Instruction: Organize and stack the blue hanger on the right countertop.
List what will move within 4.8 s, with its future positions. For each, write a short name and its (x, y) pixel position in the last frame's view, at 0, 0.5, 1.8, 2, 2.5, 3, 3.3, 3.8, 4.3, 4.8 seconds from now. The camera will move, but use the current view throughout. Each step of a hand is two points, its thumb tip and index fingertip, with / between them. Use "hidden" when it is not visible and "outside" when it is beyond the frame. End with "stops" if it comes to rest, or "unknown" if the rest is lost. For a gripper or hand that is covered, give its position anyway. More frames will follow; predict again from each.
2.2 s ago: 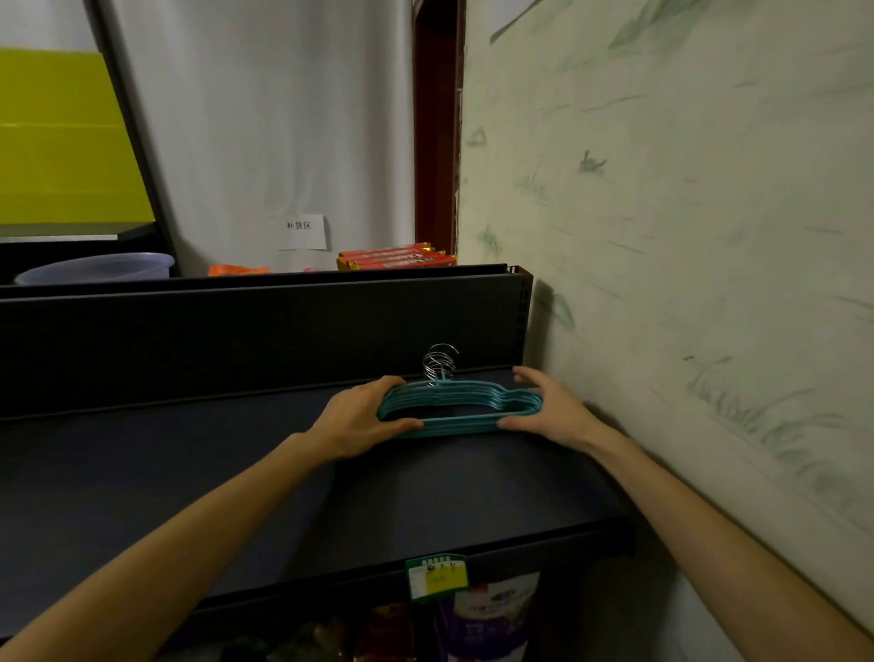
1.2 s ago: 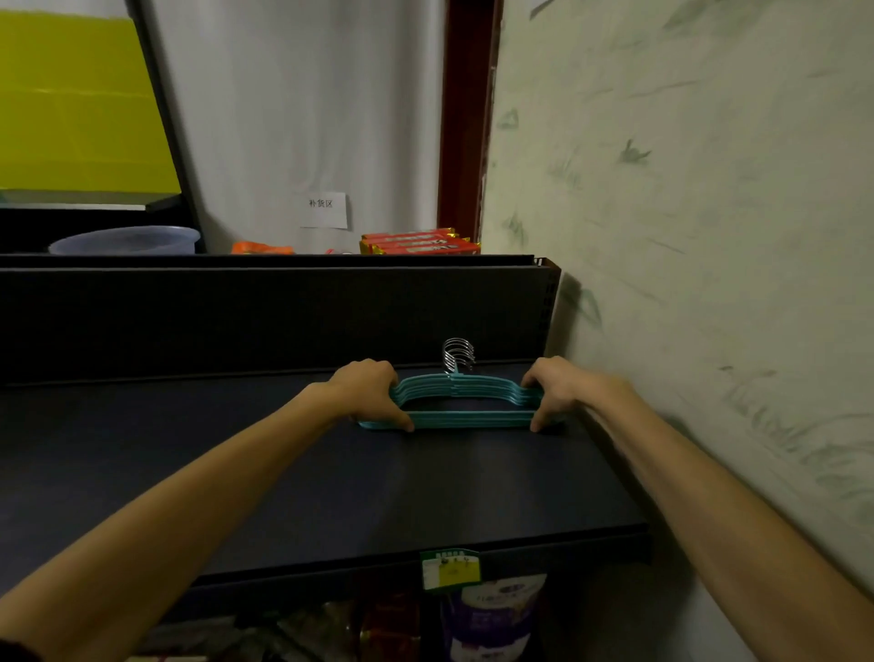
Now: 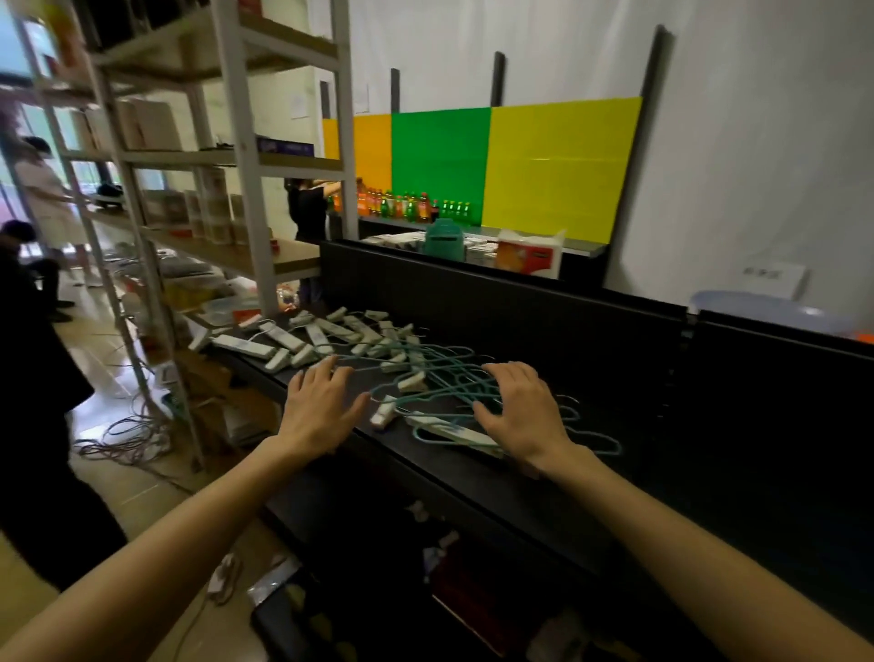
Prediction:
teal hanger with metal hook: hidden (371, 361) (366, 327) (361, 324) (338, 314) (310, 299) (320, 279) (430, 328) (835, 508) outside
teal hanger with metal hook: hidden hidden (415, 338) (422, 343) (415, 337) (419, 341) (400, 333) (495, 392) outside hidden
left hand: (365, 391)/(349, 364) (347, 328)/(346, 321) (368, 310)/(366, 315) (360, 310)/(362, 314) (333, 303)/(339, 304) (304, 287)/(309, 288) (313, 275)/(318, 276) (423, 314)/(435, 312) (756, 461)/(785, 454) outside
right hand: (465, 398)/(478, 360) (381, 345)/(392, 322) (403, 354)/(422, 320) (414, 353)/(432, 324) (392, 346)/(432, 320) (399, 346)/(432, 330) (373, 343)/(418, 315) (469, 403)/(527, 370) outside unknown

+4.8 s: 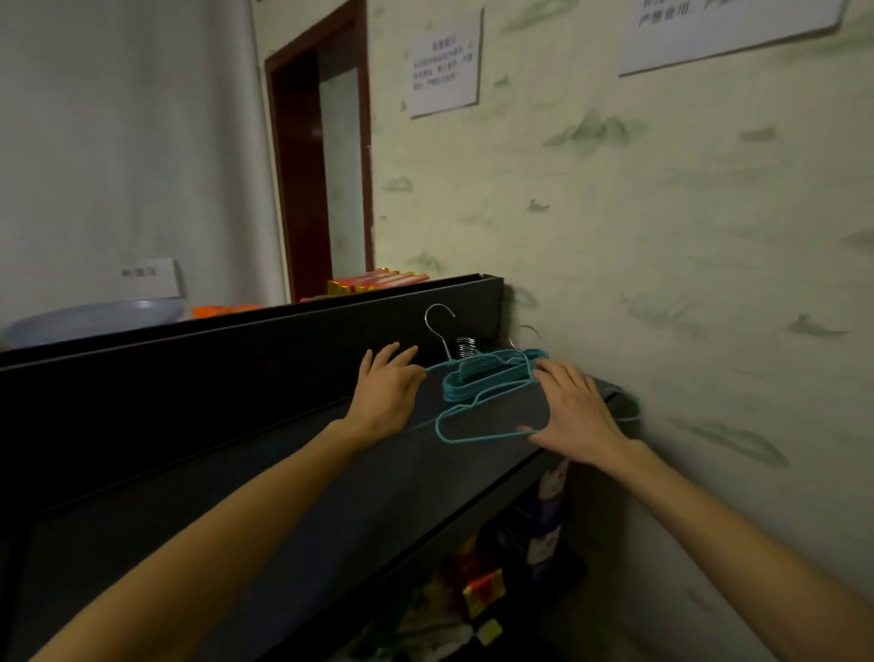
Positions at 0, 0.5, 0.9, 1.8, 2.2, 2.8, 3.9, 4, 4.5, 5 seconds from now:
teal hanger with metal hook: (451, 384) (489, 361) (482, 370) hidden hidden hidden hidden hidden hidden hidden
teal hanger with metal hook: (530, 408) (528, 353) (513, 356) (493, 364) hidden hidden hidden hidden hidden hidden
left hand: (425, 376)/(432, 378) (470, 351)/(462, 369) (469, 365)/(472, 373) (474, 368)/(466, 370) (466, 371)/(456, 376) (465, 365)/(457, 375) unknown
right hand: (518, 425)/(532, 367) (523, 368)/(518, 330) (513, 369)/(504, 349) (512, 357)/(502, 344) (516, 355)/(512, 351) (516, 355)/(511, 352) outside outside outside outside

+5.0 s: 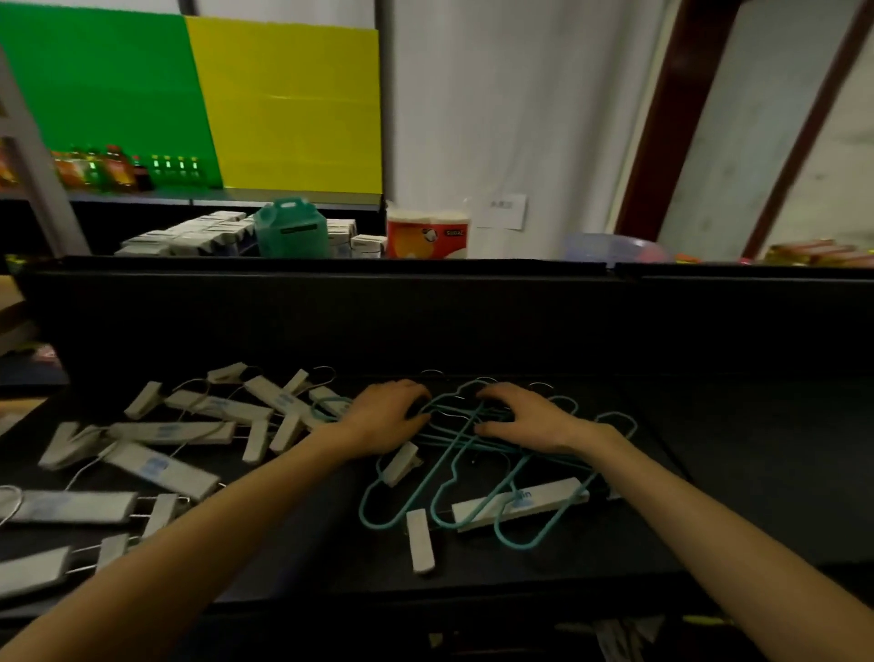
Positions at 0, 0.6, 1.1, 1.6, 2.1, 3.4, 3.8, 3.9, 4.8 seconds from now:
teal hanger with metal hook: (423, 453) (409, 396) (421, 402) (410, 380) (651, 406) outside outside outside outside
teal hanger with metal hook: (489, 461) (489, 461) (489, 464) (483, 420) (820, 466) outside outside outside hidden
left hand: (430, 414)/(428, 401) (418, 354)/(433, 347) (429, 362)/(442, 356) (418, 337)/(435, 319) (643, 363)/(676, 339) outside outside outside outside
right hand: (475, 429)/(478, 396) (500, 422)/(501, 361) (537, 465)/(515, 404) (512, 438)/(519, 377) (784, 481)/(786, 415) outside outside outside outside

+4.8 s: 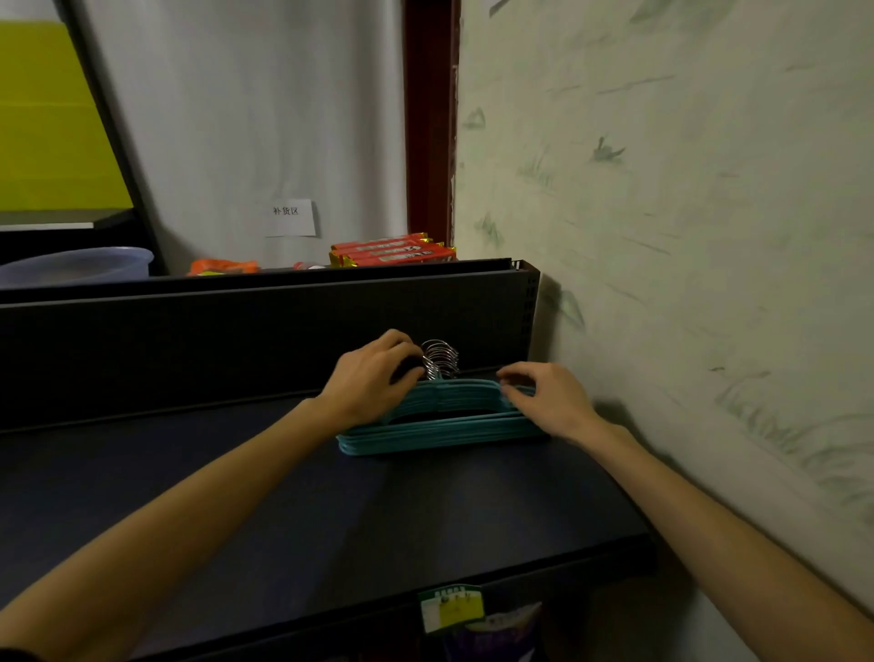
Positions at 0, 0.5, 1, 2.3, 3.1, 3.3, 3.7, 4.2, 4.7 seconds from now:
teal hanger with metal hook: hidden hidden hidden outside outside outside outside outside (148, 446)
teal hanger with metal hook: hidden hidden hidden outside outside outside outside outside (234, 599)
left hand: (420, 369)/(418, 355) (395, 396)/(389, 398) (398, 393)/(387, 398) outside outside outside outside outside (134, 510)/(184, 398)
right hand: (499, 388)/(495, 372) (492, 393)/(487, 383) (497, 397)/(490, 391) outside outside outside outside outside outside/(359, 544)

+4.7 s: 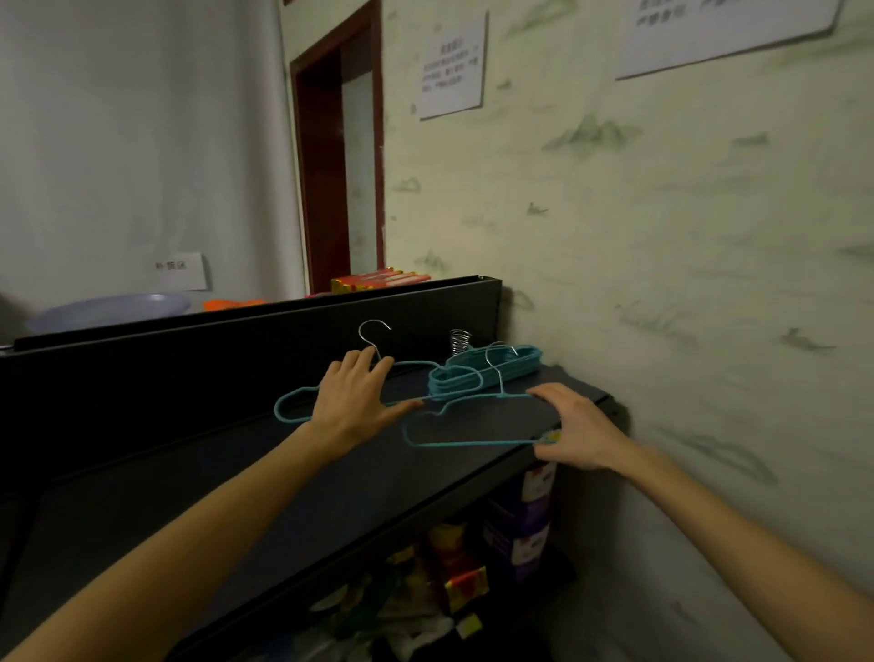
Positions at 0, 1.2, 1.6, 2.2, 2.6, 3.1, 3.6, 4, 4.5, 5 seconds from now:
teal hanger with metal hook: (378, 386) (432, 337) (444, 340) (477, 356) (482, 358) hidden hidden hidden hidden hidden
teal hanger with metal hook: (497, 420) (486, 357) (490, 354) hidden hidden hidden hidden hidden hidden hidden
left hand: (422, 400)/(388, 356) (462, 339)/(425, 315) (476, 341)/(437, 319) (508, 359)/(474, 338) (505, 371)/(473, 335) (466, 394)/(440, 376) (478, 390)/(439, 364) (334, 444)/(291, 406) outside outside
right hand: (533, 452)/(528, 394) (509, 365)/(488, 343) (510, 366)/(488, 339) (525, 357)/(512, 341) (524, 361)/(510, 341) (521, 369)/(506, 352) (519, 370)/(505, 346) (389, 387)/(388, 345) outside outside

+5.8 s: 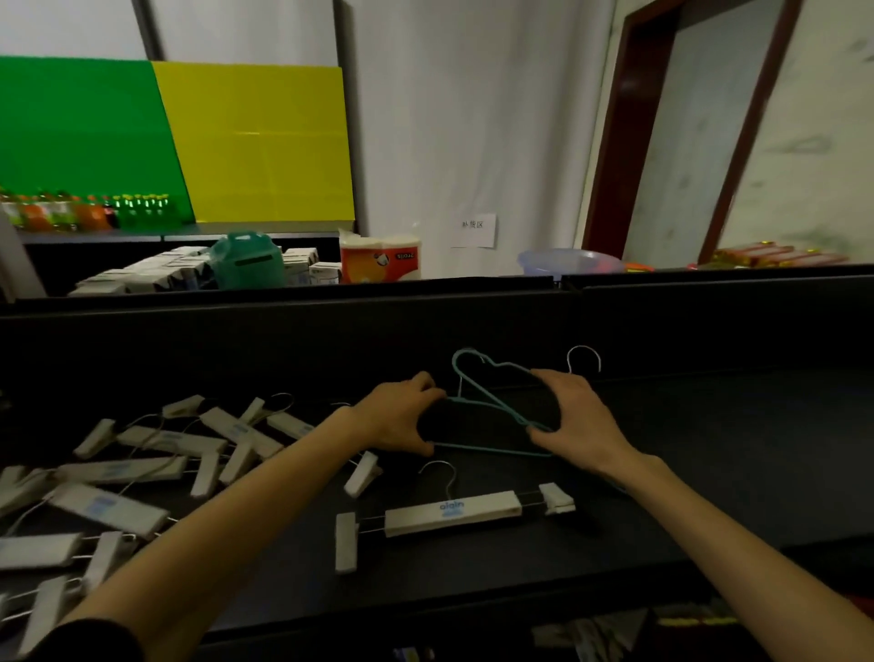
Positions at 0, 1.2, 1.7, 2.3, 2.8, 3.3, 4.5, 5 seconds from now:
teal hanger with metal hook: (457, 426) (847, 356) outside outside outside outside hidden hidden
teal hanger with metal hook: (546, 407) outside outside outside outside hidden hidden hidden
left hand: (432, 447)/(444, 385) (838, 374)/(829, 323) outside outside/(872, 301) outside outside outside outside
right hand: (527, 431)/(534, 367) outside outside outside outside outside outside outside

